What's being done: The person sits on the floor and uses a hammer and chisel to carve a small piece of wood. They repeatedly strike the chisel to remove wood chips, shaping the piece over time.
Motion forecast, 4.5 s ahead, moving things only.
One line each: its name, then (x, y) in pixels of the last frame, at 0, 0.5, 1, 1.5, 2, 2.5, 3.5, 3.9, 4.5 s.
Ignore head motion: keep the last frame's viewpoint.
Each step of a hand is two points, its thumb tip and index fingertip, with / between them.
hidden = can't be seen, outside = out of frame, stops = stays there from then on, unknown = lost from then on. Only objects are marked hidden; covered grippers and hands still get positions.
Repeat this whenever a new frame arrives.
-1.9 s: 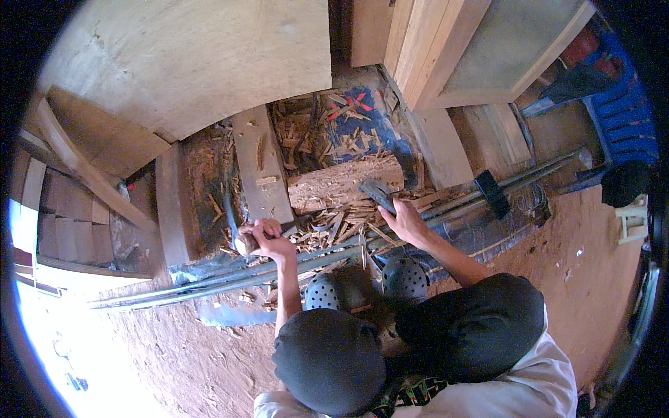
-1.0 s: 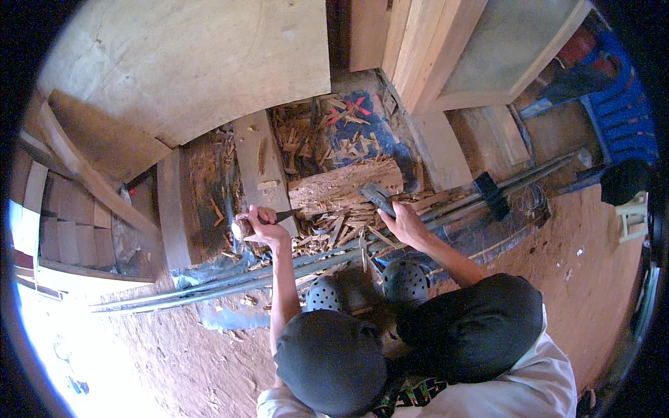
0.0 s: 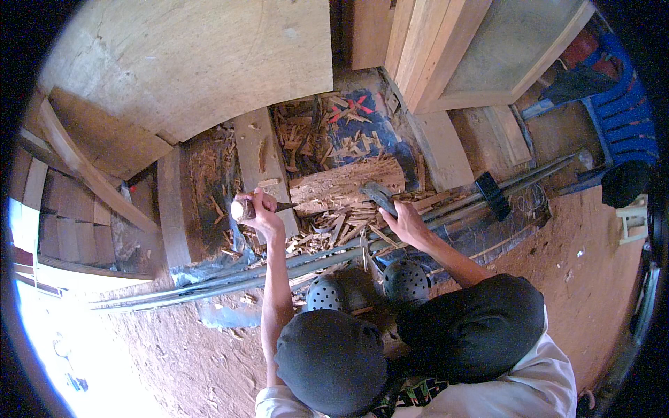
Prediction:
wooden-handled chisel: (261, 208) (270, 193) (287, 176) (280, 176) (292, 171) (285, 166) (299, 163) stops
claw hammer with blue handle: (393, 210) (392, 210) (394, 208) (394, 204) (400, 200) (400, 198) (368, 100) (368, 116) (371, 119)
left hand: (258, 189)/(252, 199) (284, 179)/(273, 182) (304, 172)/(294, 172) (295, 168)/(281, 163) (306, 169)/(290, 161) (299, 160)/(286, 155) (315, 161)/(298, 154) (311, 160)/(293, 155) (312, 164)/(301, 161)
right hand: (383, 211)/(392, 210) (383, 210)/(392, 210) (384, 207)/(394, 206) (382, 202)/(393, 203) (380, 196)/(391, 198) (381, 195)/(393, 198) (327, 80)/(350, 102) (331, 101)/(355, 125) (334, 112)/(351, 128)

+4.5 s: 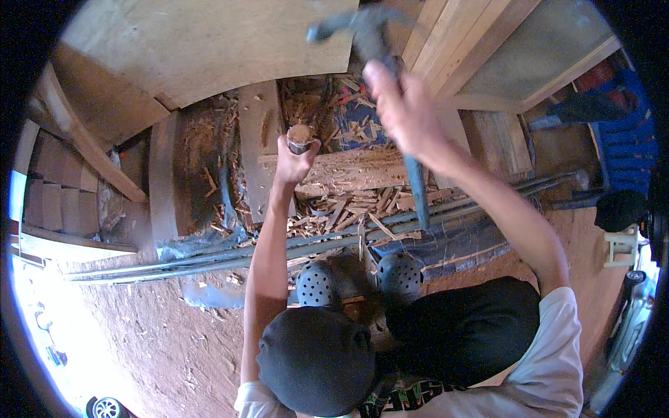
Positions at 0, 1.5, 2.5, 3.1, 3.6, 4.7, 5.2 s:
wooden-handled chisel: (300, 143) (297, 145) (285, 143) (275, 147) (278, 155) (286, 172) (291, 167)
claw hammer with blue handle: (397, 104) (407, 191) (414, 191) (412, 191) (410, 190) (416, 157) (382, 170)
left hand: (318, 144)/(307, 139) (314, 140)/(308, 145) (296, 119)/(299, 123) (282, 120)/(278, 126) (289, 137)/(283, 139) (304, 167)/(298, 170) (310, 161)/(305, 164)
right hand: (362, 90)/(372, 111) (379, 165)/(389, 174) (391, 180)/(400, 176) (390, 181)/(399, 175) (391, 182)/(399, 180) (383, 150)/(383, 143) (349, 163)/(363, 165)

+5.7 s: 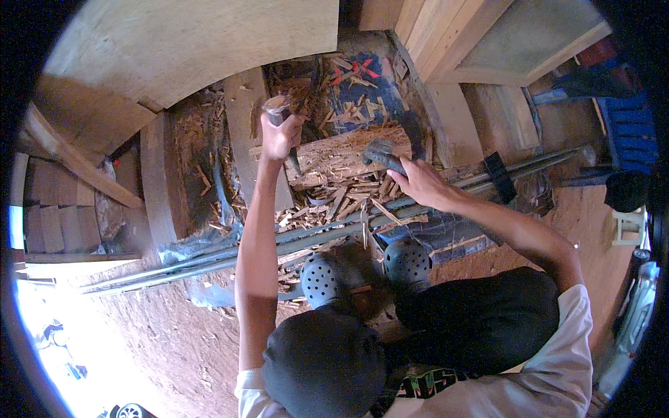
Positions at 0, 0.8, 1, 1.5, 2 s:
wooden-handled chisel: (283, 130) (236, 177) (241, 171) (257, 159) (244, 182)
left hand: (299, 118)/(290, 120) (231, 156)/(225, 163) (242, 153)/(233, 156) (268, 143)/(256, 140) (252, 164)/(240, 170)

